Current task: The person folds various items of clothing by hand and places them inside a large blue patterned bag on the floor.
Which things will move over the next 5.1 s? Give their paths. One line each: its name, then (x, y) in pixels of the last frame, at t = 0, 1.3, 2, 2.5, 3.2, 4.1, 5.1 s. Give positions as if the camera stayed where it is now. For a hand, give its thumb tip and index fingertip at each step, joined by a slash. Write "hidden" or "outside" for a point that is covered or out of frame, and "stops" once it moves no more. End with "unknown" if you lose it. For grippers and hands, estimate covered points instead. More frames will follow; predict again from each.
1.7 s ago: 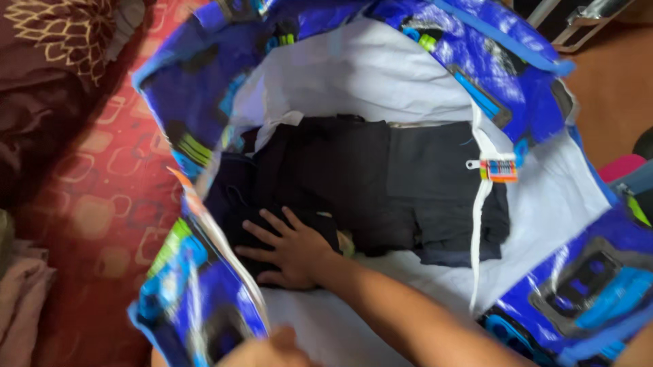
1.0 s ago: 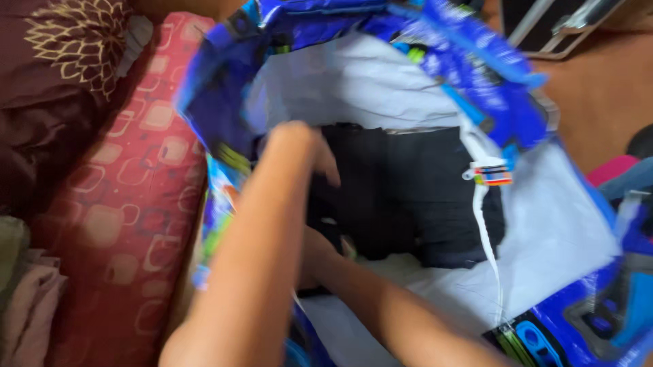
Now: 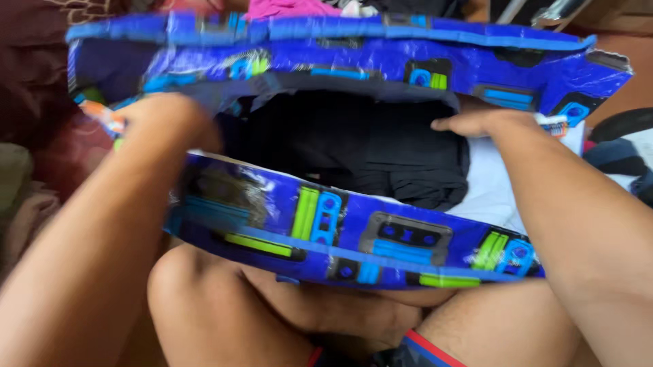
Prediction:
folded blue and black clothes bundle: (624, 161) (624, 161) (629, 192) outside (358, 202) (390, 224) (390, 224)
folded bright pink garment: (590, 148) (590, 148) (590, 148) (590, 148) (590, 148) (590, 148) (585, 194)
left hand: (229, 175)/(205, 134) outside outside (601, 178)/(587, 93) (310, 168)/(309, 141) (384, 171)/(378, 158) outside
right hand: (430, 127)/(444, 92) outside (618, 184)/(605, 194) outside (377, 184)/(364, 173) (388, 157)/(381, 155) (578, 186)/(592, 209)

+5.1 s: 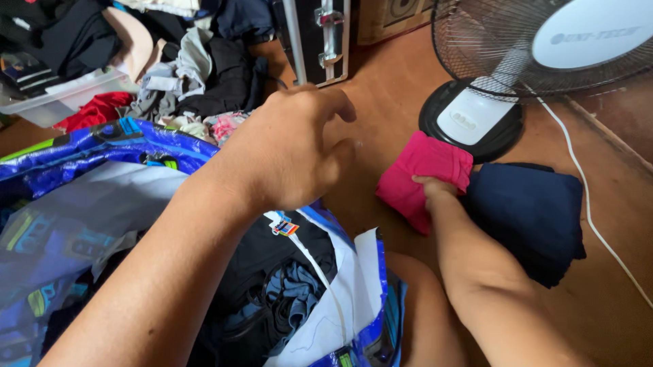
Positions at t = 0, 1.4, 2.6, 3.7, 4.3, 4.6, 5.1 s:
folded bright pink garment: (423, 175) (55, 242) (143, 289) (93, 319) (102, 313) stops
left hand: (347, 146)/(345, 114) (20, 260)/outside (83, 332)/(84, 294) (80, 343)/(39, 287) (106, 276)/(99, 264) (282, 157)/(285, 122) (535, 185)/(554, 131)
right hand: (413, 174)/(435, 185) (48, 255)/(60, 225) (111, 292)/(107, 274) (70, 338)/(44, 291) (119, 289)/(72, 235) (296, 189)/(287, 86) (534, 180)/(622, 96)

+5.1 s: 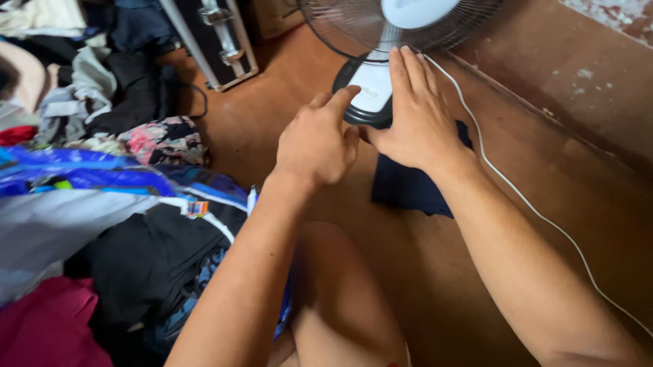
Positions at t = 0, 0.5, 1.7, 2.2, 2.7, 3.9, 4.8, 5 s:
folded navy garment: (413, 178) (419, 173) (388, 108) (108, 96) outside (100, 308) (105, 300) (105, 300)
left hand: (351, 133)/(353, 87) (396, 173)/(387, 137) (340, 114)/(331, 106) outside outside (53, 316)/(22, 298) outside outside
right hand: (364, 130)/(396, 48) (416, 178)/(441, 135) (417, 111)/(398, 66) (45, 61)/outside outside (60, 310)/(49, 276) (2, 258)/outside (30, 206)/outside

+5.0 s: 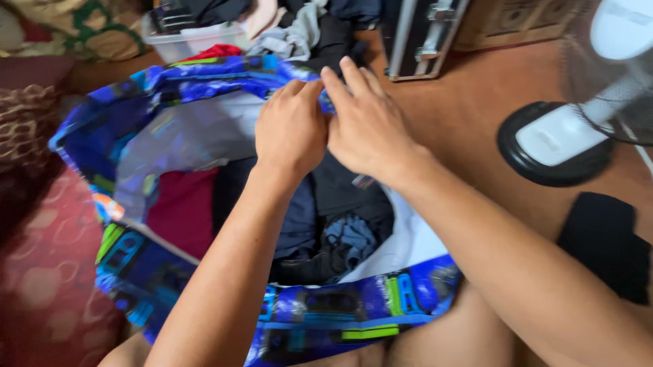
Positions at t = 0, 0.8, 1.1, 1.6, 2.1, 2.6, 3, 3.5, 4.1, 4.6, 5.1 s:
folded black garment: (604, 245) (604, 245) (620, 243) (591, 231) (538, 116) (272, 151) (238, 174) (310, 195) (304, 192) (295, 199) (295, 199)
left hand: (318, 108)/(321, 89) (570, 143)/(590, 102) (572, 161)/(591, 125) (559, 167)/(567, 125) (573, 82)/(531, 69) (246, 66)/(269, 20) (241, 152)/(218, 133) (310, 197)/(292, 168) (342, 206)/(299, 171) (270, 204)/(248, 174) (265, 207)/(243, 192)
right hand: (337, 117)/(329, 71) (597, 158)/(639, 118) (588, 239)/(641, 226) (575, 234)/(570, 229) (529, 178)/(506, 137) (371, 35)/(304, 24) (252, 149)/(276, 126) (321, 191)/(338, 153) (306, 174)/(305, 153) (284, 178)/(288, 152) (280, 184)/(286, 153)

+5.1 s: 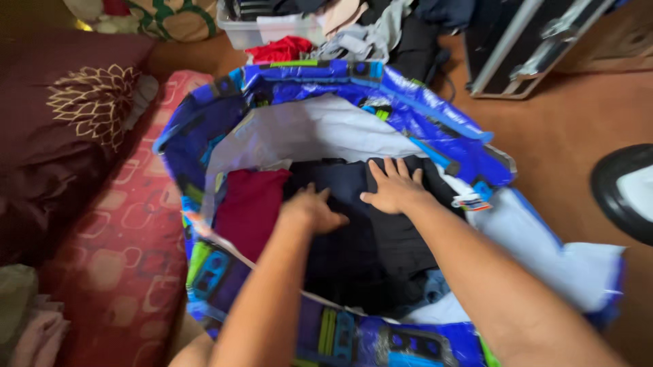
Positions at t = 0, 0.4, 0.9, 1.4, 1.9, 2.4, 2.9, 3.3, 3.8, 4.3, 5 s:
large blue patterned bag: (362, 224) (363, 237) (365, 225) (381, 227) (394, 209) (377, 214) (344, 234) stops
left hand: (347, 219)/(321, 196) (193, 241)/(150, 200) (107, 192)/(112, 210) (179, 209)/(173, 215) (198, 218)/(211, 207) (228, 218)/(231, 208) (251, 251)/(235, 203) (281, 237)/(251, 189) (259, 241)/(225, 198) (259, 244)/(230, 203) (265, 242)/(239, 203)
right hand: (362, 194)/(372, 161) (487, 188)/(515, 143) (574, 153)/(569, 163) (579, 180)/(599, 169) (294, 193)/(305, 146) (263, 216)/(274, 182) (309, 196)/(316, 141) (363, 212)/(381, 152) (346, 227)/(354, 168) (344, 234)/(351, 172) (343, 237)/(348, 176)

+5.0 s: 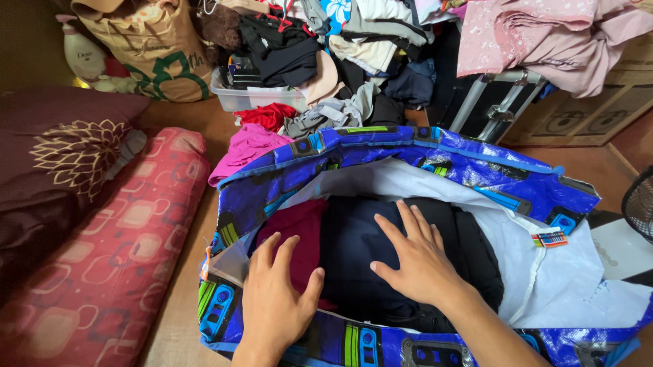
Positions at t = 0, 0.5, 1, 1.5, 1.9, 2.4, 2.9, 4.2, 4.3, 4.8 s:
large blue patterned bag: (413, 255) (413, 255) (413, 255) (413, 255) (413, 255) (413, 255) (411, 240) (407, 251) stops
right hand: (376, 268)/(377, 214) (373, 268)/(375, 210) (372, 269)/(372, 214) (370, 270)/(370, 216) (368, 270)/(368, 217) (364, 271)/(361, 217) (343, 245)/(341, 184) (263, 184)/(235, 103) (260, 170)/(232, 93) (264, 114)/(249, 48)

